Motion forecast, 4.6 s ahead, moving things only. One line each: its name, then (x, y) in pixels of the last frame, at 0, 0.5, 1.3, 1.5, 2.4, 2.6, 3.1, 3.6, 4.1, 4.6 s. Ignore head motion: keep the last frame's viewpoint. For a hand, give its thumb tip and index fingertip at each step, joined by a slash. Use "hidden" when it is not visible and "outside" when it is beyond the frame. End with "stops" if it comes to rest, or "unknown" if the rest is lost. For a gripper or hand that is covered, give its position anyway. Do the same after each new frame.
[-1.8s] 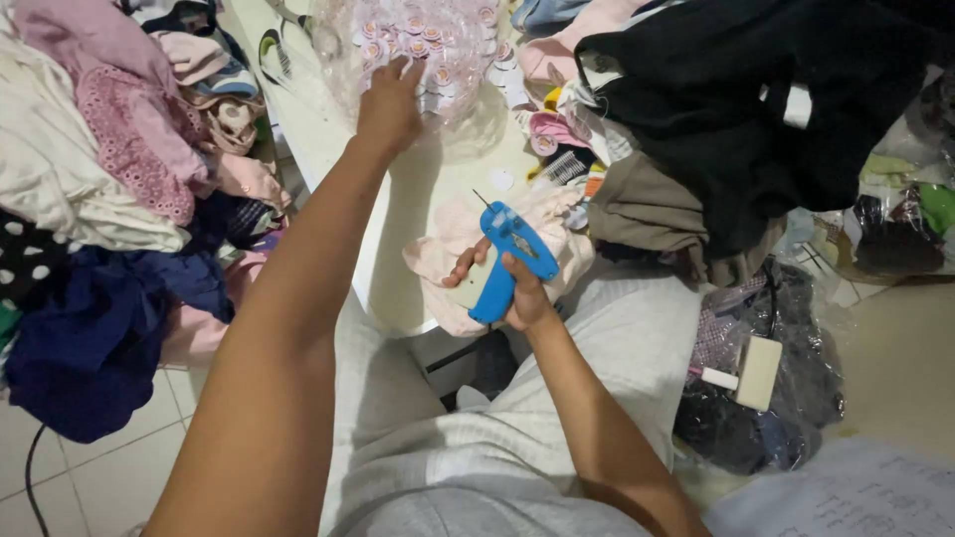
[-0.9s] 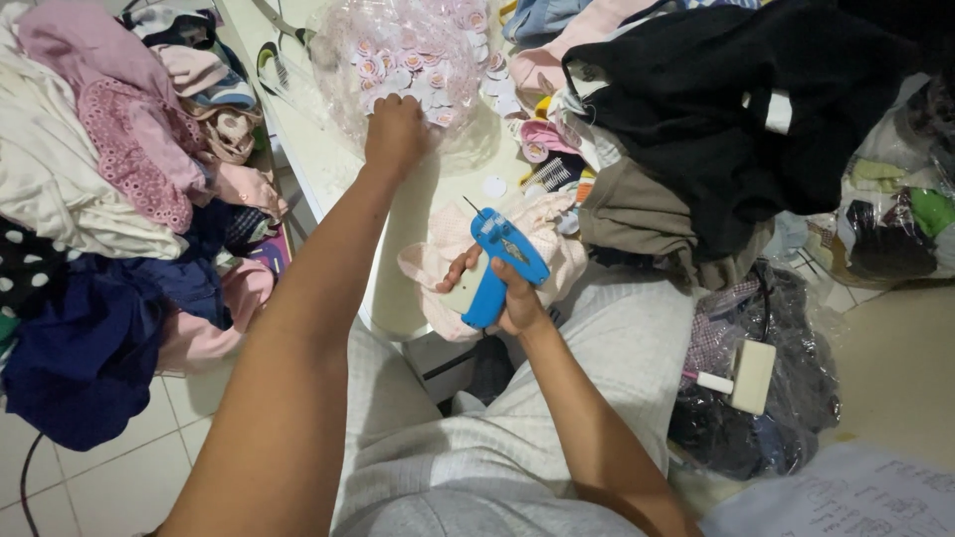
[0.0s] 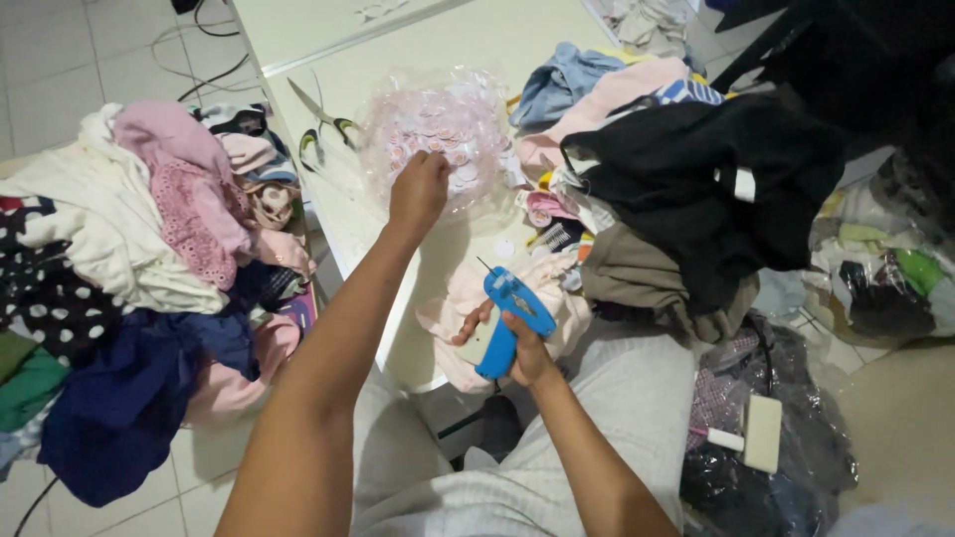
small round paper tag: hidden (436, 294) (442, 300) (439, 300) (428, 301) (428, 301) (427, 270) (436, 254) (439, 253) (450, 266)
left hand: (445, 172)/(443, 170) (435, 297)/(437, 295) (439, 306)/(440, 302) (439, 307)/(441, 304) (426, 303)/(432, 301) (425, 302)/(431, 301) (425, 274)/(428, 267) (433, 258)/(436, 248) (438, 259)/(437, 252) (448, 273)/(449, 264)
right hand: (507, 306)/(486, 317) (500, 305)/(485, 317) (486, 300)/(480, 310) (489, 295)/(482, 305) (487, 300)/(481, 308) (487, 300)/(479, 308) (477, 311)/(469, 321) (467, 311)/(467, 300) (477, 308)/(465, 321) (480, 308)/(466, 318)

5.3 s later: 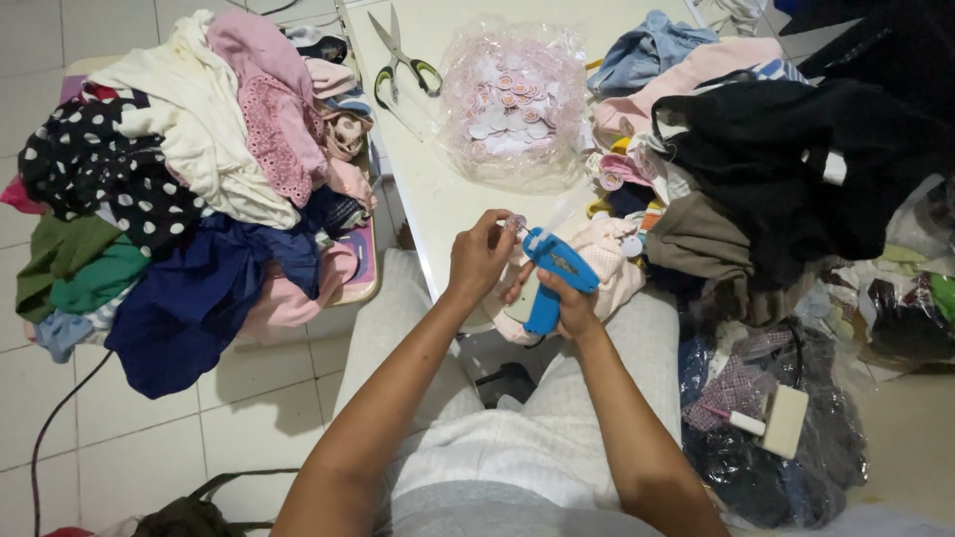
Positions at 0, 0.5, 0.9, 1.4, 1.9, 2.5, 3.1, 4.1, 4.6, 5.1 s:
small round paper tag: (515, 222) (513, 225) (511, 224) (513, 221) (513, 223) (517, 224) (524, 232) (518, 229) (532, 229) (567, 209)
left hand: (510, 229)/(512, 220) (510, 235)/(512, 222) (505, 235)/(508, 219) (509, 232)/(513, 218) (511, 234)/(515, 217) (508, 238)/(513, 211) (519, 247)/(524, 233) (513, 249)/(514, 215) (494, 261)/(492, 231) (502, 289)/(493, 263)
right hand: (539, 268)/(522, 279) (540, 268)/(520, 279) (541, 267)/(522, 277) (541, 267)/(523, 277) (541, 266)/(521, 278) (534, 267)/(519, 275) (531, 268)/(535, 257) (540, 271)/(536, 252) (531, 268)/(527, 254) (559, 252)/(541, 261)

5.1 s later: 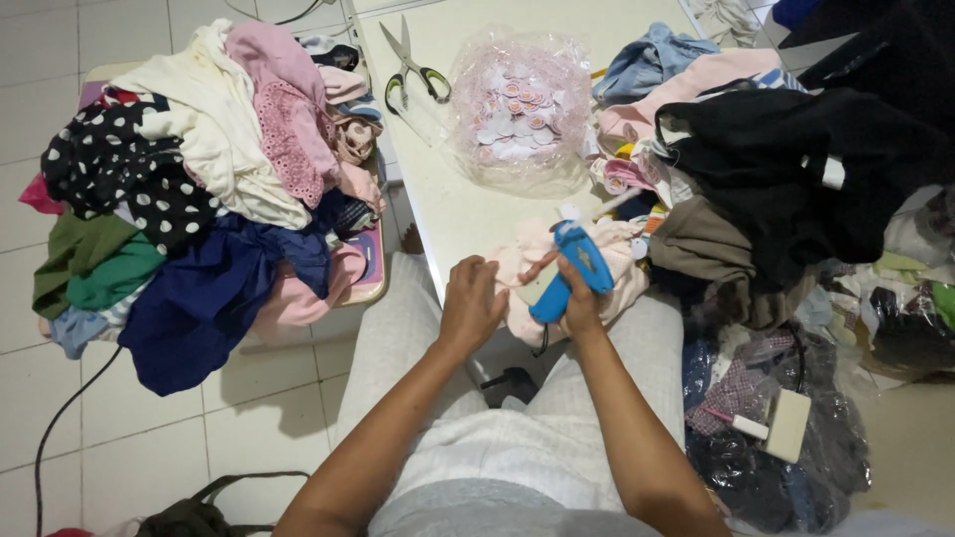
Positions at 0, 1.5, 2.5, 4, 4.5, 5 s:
blue tagging gun: (570, 273) (581, 307) (574, 309) (560, 304) (563, 308) (577, 304)
pale pink knit garment: (575, 276) (575, 276) (575, 276) (577, 266) (597, 260) (644, 271)
small round paper tag: (569, 213) (560, 267) (547, 269) (532, 264) hidden hidden
left hand: (505, 292)/(495, 266) (505, 247)/(493, 232) (504, 241)/(494, 243) (511, 259)/(519, 248) (522, 266)/(530, 259) (529, 273)/(539, 258)
right hand: (561, 255)/(543, 264) (562, 300)/(552, 304) (540, 310)/(537, 310) (543, 293)/(533, 306) (537, 300)/(532, 303) (557, 300)/(545, 304)

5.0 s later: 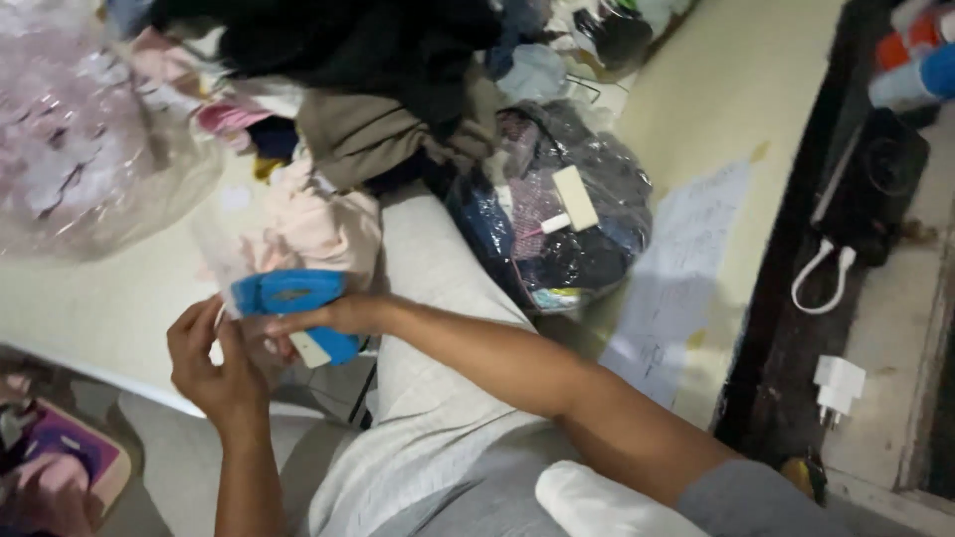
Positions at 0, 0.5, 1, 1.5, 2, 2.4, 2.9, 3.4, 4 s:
blue tagging gun: (303, 310) (306, 309) (328, 296) (318, 305) (326, 306) (329, 304) (348, 287) (331, 297) (321, 301)
pale pink knit garment: (310, 239) (323, 237) (285, 243) (269, 253) (243, 266) (237, 269) (232, 267) (236, 273) (236, 300)
left hand: (231, 323)/(224, 301) (236, 314)/(229, 298) (250, 308)/(242, 293) (251, 311)/(235, 302) (259, 325)/(245, 315) (262, 327)/(246, 314) (255, 325)/(248, 316) (215, 327)/(215, 319) (142, 342)/(146, 335)
right hand: (275, 330)/(272, 342) (283, 331)/(277, 334) (301, 319)/(296, 288) (291, 318)/(291, 325) (319, 294)/(310, 321) (324, 289)/(318, 321) (333, 288)/(342, 310) (311, 307)/(327, 320) (300, 309)/(304, 321)

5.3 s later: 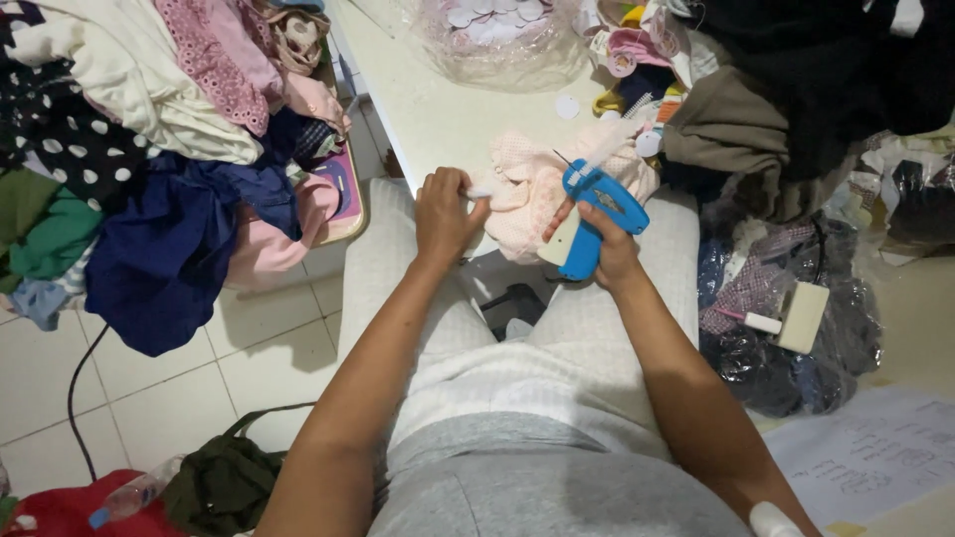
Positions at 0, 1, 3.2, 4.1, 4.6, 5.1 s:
blue tagging gun: (595, 216) (587, 221) hidden outside (605, 207) (573, 163)
pale pink knit garment: (560, 189) (548, 176) outside outside stops
small round paper tag: (480, 188) (460, 177) outside outside outside outside
left hand: (483, 198)/(468, 187) (461, 175)/(457, 174) outside (479, 178)/(481, 168) (496, 178)/(502, 171) (497, 182)/(505, 175)

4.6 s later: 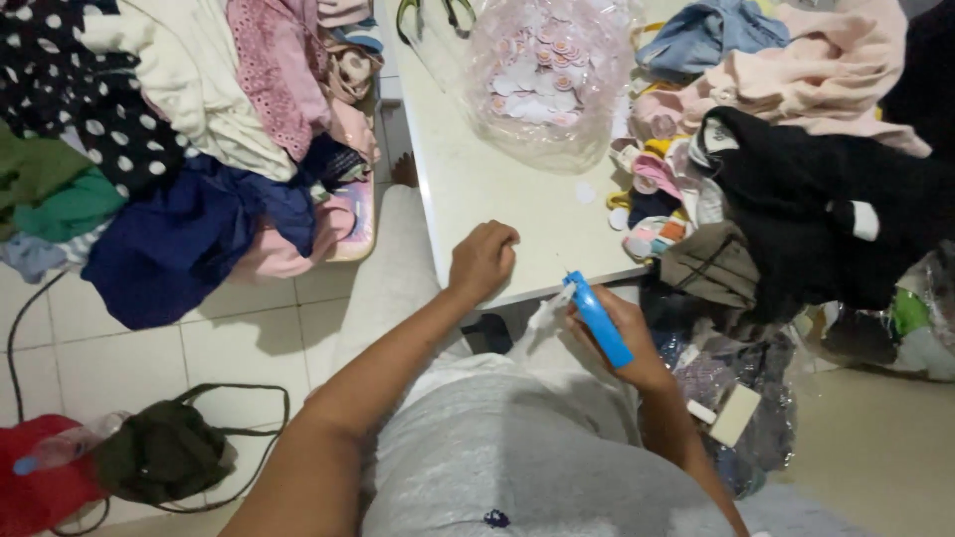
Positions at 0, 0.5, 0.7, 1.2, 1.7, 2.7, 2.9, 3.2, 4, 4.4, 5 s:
blue tagging gun: (597, 318) (580, 269) (574, 263) (577, 263) (576, 267) (574, 271) (574, 269) (576, 269) (599, 275) (606, 272) (620, 264)
left hand: (508, 247)/(514, 242) (508, 254)/(517, 251) (509, 254)/(517, 250) (508, 255)/(516, 254) (426, 131)/(435, 119) (489, 245)/(474, 201) (485, 260)/(476, 216) (486, 260)/(477, 217) (478, 258)/(474, 214) (480, 259)/(477, 222) (390, 177)/(383, 160)
right hand: (570, 322)/(570, 311) (537, 276)/(546, 268) (554, 261)/(551, 258) (569, 262)/(558, 260) (569, 265)/(557, 263) (564, 265)/(555, 263) (564, 264)/(554, 262) (563, 263)/(554, 260) (592, 259)/(578, 256) (600, 258)/(585, 254) (620, 249)/(602, 244)

